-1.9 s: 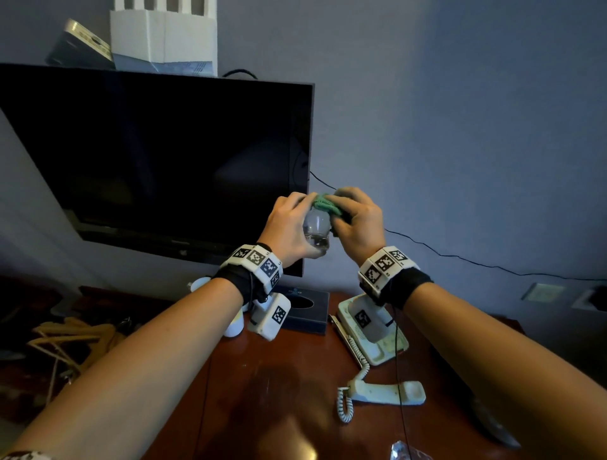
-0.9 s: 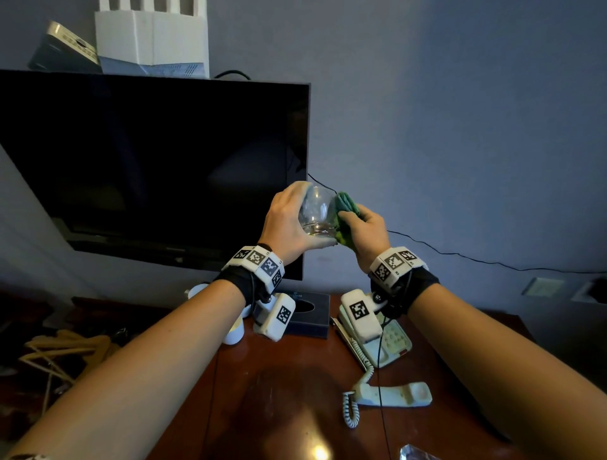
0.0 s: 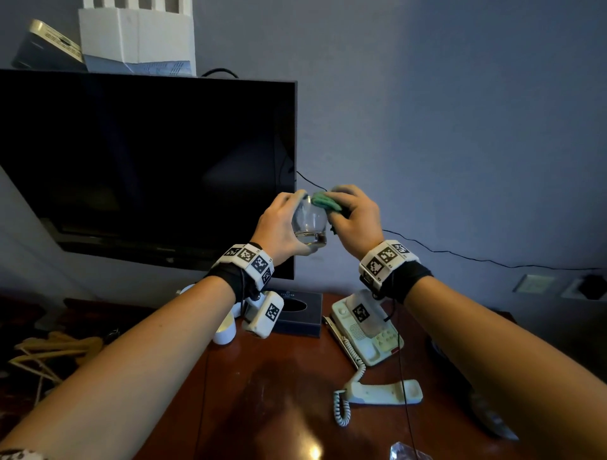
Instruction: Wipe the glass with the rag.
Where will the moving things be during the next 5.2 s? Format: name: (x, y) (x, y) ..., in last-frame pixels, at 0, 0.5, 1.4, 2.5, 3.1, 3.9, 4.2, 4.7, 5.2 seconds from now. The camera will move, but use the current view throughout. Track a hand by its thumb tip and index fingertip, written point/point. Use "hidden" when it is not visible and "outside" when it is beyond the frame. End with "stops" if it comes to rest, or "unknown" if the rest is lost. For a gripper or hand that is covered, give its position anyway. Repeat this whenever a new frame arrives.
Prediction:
clear drinking glass: (309, 222) (313, 224) (292, 237) (261, 229) (250, 226) (242, 219) (243, 218) (241, 216) (247, 215)
green rag: (326, 203) (325, 202) (315, 256) (267, 211) (248, 226) (273, 228) (267, 211) (239, 227) (244, 233)
left hand: (319, 249)/(303, 195) (321, 251)/(307, 197) (311, 262)/(291, 221) (271, 250)/(258, 207) (258, 252)/(246, 205) (251, 245)/(240, 194) (251, 247)/(243, 197) (250, 247)/(242, 201) (253, 245)/(246, 197)
right hand: (329, 211)/(320, 195) (330, 212)/(322, 196) (316, 255)/(310, 248) (270, 218)/(266, 205) (250, 231)/(247, 218) (269, 234)/(262, 226) (271, 215)/(265, 198) (238, 231)/(242, 220) (246, 236)/(242, 222)

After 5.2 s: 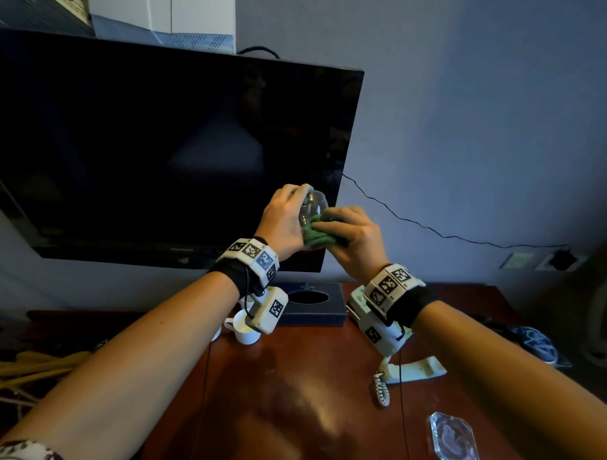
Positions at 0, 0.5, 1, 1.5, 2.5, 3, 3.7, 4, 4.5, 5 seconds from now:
clear drinking glass: (314, 213) (322, 213) (335, 216) (336, 223) (354, 239) (355, 235) (369, 273) (348, 286) (320, 302) (303, 326)
green rag: (320, 233) (327, 232) (362, 231) (345, 206) (367, 244) (367, 249) (378, 285) (355, 271) (327, 289) (320, 336)
left hand: (324, 244)/(310, 194) (333, 243)/(319, 196) (350, 244)/(330, 189) (346, 249)/(332, 198) (368, 270)/(350, 215) (366, 265)/(348, 214) (382, 305)/(369, 247) (345, 275)/(338, 282) (322, 294)/(324, 302) (305, 315)/(305, 316)
right hand: (321, 236)/(317, 222) (333, 234)/(324, 223) (361, 233)/(354, 227) (354, 216)/(344, 200) (382, 212)/(346, 233) (375, 228)/(353, 240) (367, 273)/(355, 267) (340, 301)/(347, 269) (318, 315)/(316, 292) (315, 320)/(317, 328)

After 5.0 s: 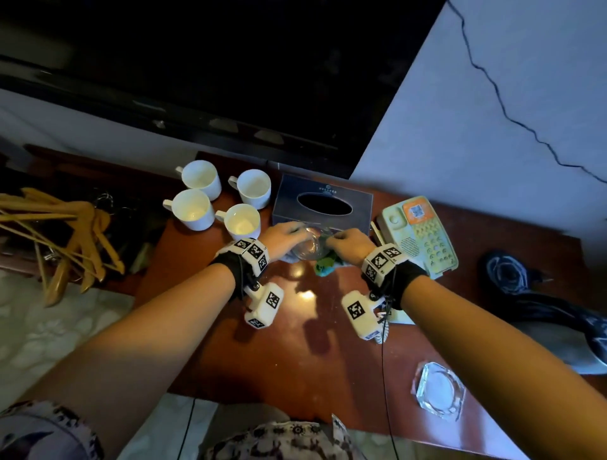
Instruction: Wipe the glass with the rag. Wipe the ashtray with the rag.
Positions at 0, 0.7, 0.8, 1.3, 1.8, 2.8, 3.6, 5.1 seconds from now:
clear drinking glass: (308, 243) (291, 239) (290, 239) (290, 239) (283, 235) stops
green rag: (326, 263) (299, 255) (297, 256) (313, 246) (387, 276) (480, 382) (458, 387) (484, 405)
left hand: (313, 235)/(313, 234) (286, 249)/(288, 215) (284, 248)/(287, 217) (290, 242)/(292, 213) (368, 277)/(364, 267) (434, 420)/(437, 356) (434, 421)/(440, 363) (434, 420)/(433, 363)
right hand: (325, 242)/(325, 252) (300, 238)/(305, 241) (296, 240)/(303, 242) (309, 246)/(311, 239) (381, 278)/(379, 265) (489, 393)/(474, 373) (469, 410)/(459, 385) (494, 425)/(483, 398)

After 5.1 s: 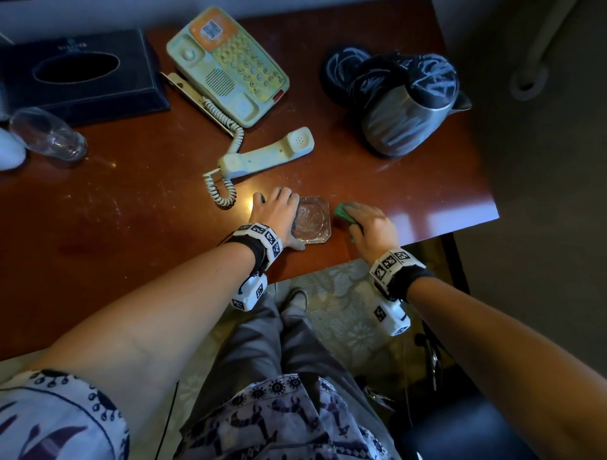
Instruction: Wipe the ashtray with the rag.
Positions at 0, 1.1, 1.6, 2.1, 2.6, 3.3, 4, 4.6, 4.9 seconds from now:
green rag: (344, 212) (323, 247) (325, 236) (322, 241) (347, 224) (315, 221) (317, 223) (327, 226) (334, 222)
square glass ashtray: (310, 220) (312, 215) (312, 213) (311, 212) (313, 224) (304, 215) (303, 214) (297, 216) (297, 222)
left hand: (305, 248)/(293, 199) (312, 244)/(297, 192) (313, 244)/(295, 193) (316, 242)/(295, 195) (296, 250)/(323, 193) (306, 246)/(290, 193) (306, 245)/(290, 194) (308, 248)/(277, 193) (269, 242)/(301, 194)
right hand: (355, 225)/(344, 206) (336, 264)/(323, 247) (335, 256)/(325, 236) (332, 253)/(323, 236) (356, 233)/(350, 216) (328, 233)/(316, 214) (330, 238)/(320, 232) (340, 236)/(323, 220) (346, 223)/(333, 204)

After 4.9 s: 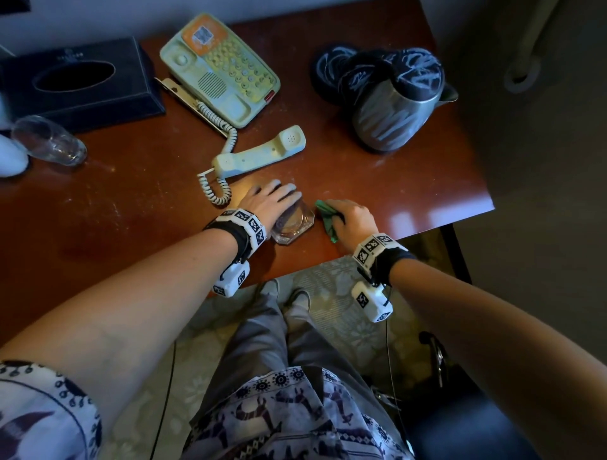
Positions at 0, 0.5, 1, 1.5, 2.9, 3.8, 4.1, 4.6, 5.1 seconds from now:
green rag: (327, 217) (305, 207) (303, 232) (306, 216) (299, 189) (189, 96) (138, 25) (38, 5) outside
square glass ashtray: (291, 219) (288, 215) (285, 211) (286, 212) (274, 170) (134, 85) (73, 62) (48, 40) (4, 37)
left hand: (264, 239)/(294, 191) (288, 243)/(271, 199) (289, 240)/(269, 202) (291, 243)/(271, 199) (281, 204)/(258, 142) (79, 34)/(135, 57) (4, 13)/(70, 29) outside outside/(21, 7)
right hand: (338, 217)/(325, 200) (318, 220)/(305, 200) (305, 246)/(294, 238) (309, 233)/(301, 223) (287, 168)/(286, 167) (157, 70)/(159, 71) (126, 21)/(127, 1) (42, 15)/(63, 18) (26, 80)/outside

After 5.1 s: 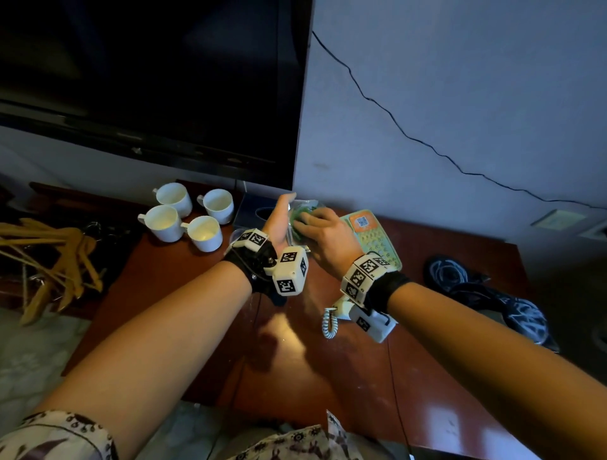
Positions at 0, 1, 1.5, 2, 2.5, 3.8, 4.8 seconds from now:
green rag: (302, 224) (326, 219) (319, 228) (313, 233) (316, 217) (306, 237) (326, 221)
square glass ashtray: (303, 222) (325, 232) (320, 237) (315, 219) (309, 218) (294, 218) (306, 230)
left hand: (300, 196)/(320, 216) (322, 200)/(346, 219) (320, 207)/(337, 226) (313, 195)/(323, 215) (308, 197)/(324, 206) (293, 202)/(306, 205) (299, 202)/(321, 212)
right hand: (300, 244)/(293, 226) (332, 249)/(326, 224) (329, 247)/(321, 238) (314, 242)/(312, 240) (322, 225)/(319, 218) (309, 230)/(299, 226) (322, 230)/(327, 217)

